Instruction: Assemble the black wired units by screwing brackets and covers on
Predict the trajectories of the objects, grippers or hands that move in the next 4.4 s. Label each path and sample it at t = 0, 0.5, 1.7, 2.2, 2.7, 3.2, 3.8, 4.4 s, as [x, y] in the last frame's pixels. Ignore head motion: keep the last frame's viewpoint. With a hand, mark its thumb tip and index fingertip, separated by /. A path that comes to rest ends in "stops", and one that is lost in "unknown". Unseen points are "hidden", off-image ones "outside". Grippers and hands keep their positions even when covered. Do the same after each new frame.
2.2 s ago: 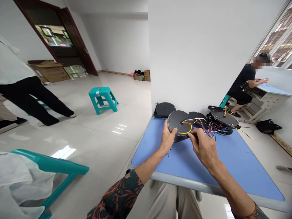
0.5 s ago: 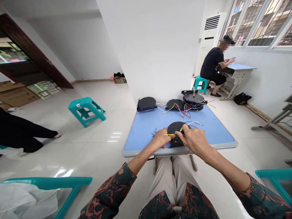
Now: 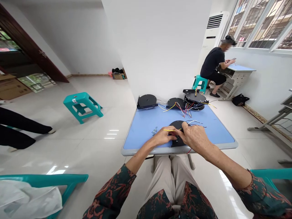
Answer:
black-handled screwdriver: [181, 132] [181, 129] [183, 130] [183, 131] [196, 122] [212, 142] [201, 138] [200, 139]
left hand: [177, 139]/[178, 137] [180, 138]/[178, 139] [179, 138]/[179, 140] [180, 138]/[179, 140] [174, 132]/[175, 126] [177, 129]/[171, 118] [178, 127]/[175, 119] [179, 126]/[176, 117]
right hand: [177, 129]/[185, 131] [182, 129]/[182, 130] [182, 127]/[185, 129] [184, 128]/[185, 129] [203, 116]/[203, 119] [201, 134]/[203, 137] [192, 138]/[197, 140] [192, 138]/[196, 142]

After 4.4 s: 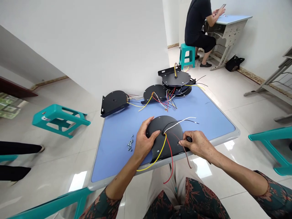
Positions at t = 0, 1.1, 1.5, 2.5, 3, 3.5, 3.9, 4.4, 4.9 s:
black-handled screwdriver: [190, 141] [189, 139] [189, 137] [187, 135] [189, 131] [183, 123] stops
left hand: [159, 129]/[154, 117] [157, 128]/[156, 119] [157, 129]/[156, 119] [169, 140]/[164, 122] stops
right hand: [179, 142]/[186, 146] [178, 141]/[185, 144] [179, 141]/[184, 143] [176, 140]/[183, 140] [177, 134]/[177, 129] [172, 128]/[170, 119] [172, 129]/[169, 122] [172, 130]/[171, 123] [172, 129]/[170, 124]

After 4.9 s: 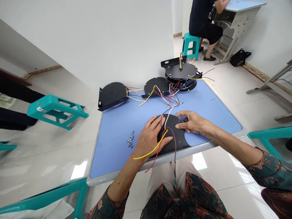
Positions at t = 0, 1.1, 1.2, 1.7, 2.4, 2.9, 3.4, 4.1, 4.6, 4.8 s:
black-handled screwdriver: [185, 120] [145, 117] [145, 117] [174, 101] [191, 136] [189, 133] [187, 132] [188, 137] [190, 137] [191, 137]
small silver screw: hidden hidden hidden [151, 104] [179, 142] stops
right hand: [175, 126]/[173, 120] [134, 129]/[134, 131] [133, 129]/[134, 131] [157, 103]/[159, 105] [182, 141]/[180, 143] stops

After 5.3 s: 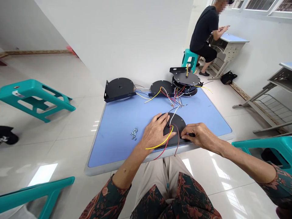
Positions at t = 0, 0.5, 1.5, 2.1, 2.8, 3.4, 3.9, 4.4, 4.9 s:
black-handled screwdriver: [192, 135] [189, 136] hidden [202, 130] [196, 128] [197, 127] [198, 127] [191, 127] [188, 130]
right hand: [183, 136]/[182, 139] [182, 136]/[183, 140] [183, 135]/[183, 139] [199, 112]/[197, 126] [197, 116]/[190, 130] [198, 117]/[192, 129] [199, 117]/[194, 129] [194, 120]/[187, 129] [189, 122]/[184, 123]

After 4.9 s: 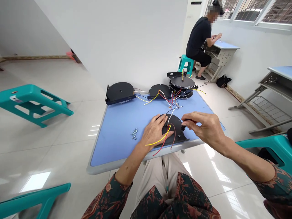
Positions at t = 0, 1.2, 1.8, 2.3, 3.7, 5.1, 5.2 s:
left hand: [172, 132]/[169, 117] [173, 132]/[168, 117] [173, 132]/[169, 118] [173, 132]/[169, 117] [173, 132]/[169, 118] [165, 123]/[168, 119] [164, 121]/[168, 119]
right hand: [184, 120]/[180, 121] [183, 124]/[189, 128] [184, 127]/[189, 131] [188, 128]/[185, 132] [180, 126]/[189, 127] [184, 129]/[184, 129] [184, 131]/[186, 132]

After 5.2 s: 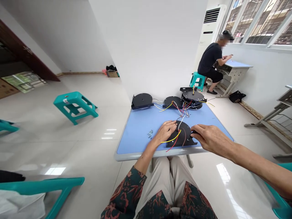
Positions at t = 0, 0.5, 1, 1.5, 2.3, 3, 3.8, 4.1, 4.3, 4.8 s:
black round wired unit with cover: [182, 133] [181, 133] [182, 133] [180, 132] [179, 133] [179, 132] [180, 133] [180, 134] [179, 134] [176, 131]
black-handled screwdriver: [193, 133] [193, 136] [196, 131] [185, 133] [180, 132] [175, 134] [205, 118] [198, 118] [196, 120] [196, 135]
left hand: [175, 126]/[179, 125] [178, 129]/[180, 125] [177, 129]/[179, 125] [175, 128]/[179, 124] [175, 128]/[180, 125] [176, 131]/[180, 127] [167, 133]/[171, 127] [166, 149]/[172, 139] [168, 145]/[175, 139] [159, 125]/[168, 123]
right hand: [192, 133]/[194, 135] [191, 135]/[197, 138] [198, 130]/[200, 133] [182, 135]/[183, 137] [180, 133]/[180, 134] [174, 133]/[177, 134] [209, 117]/[208, 119] [200, 120]/[197, 120] [195, 122]/[192, 124] [197, 137]/[193, 138]

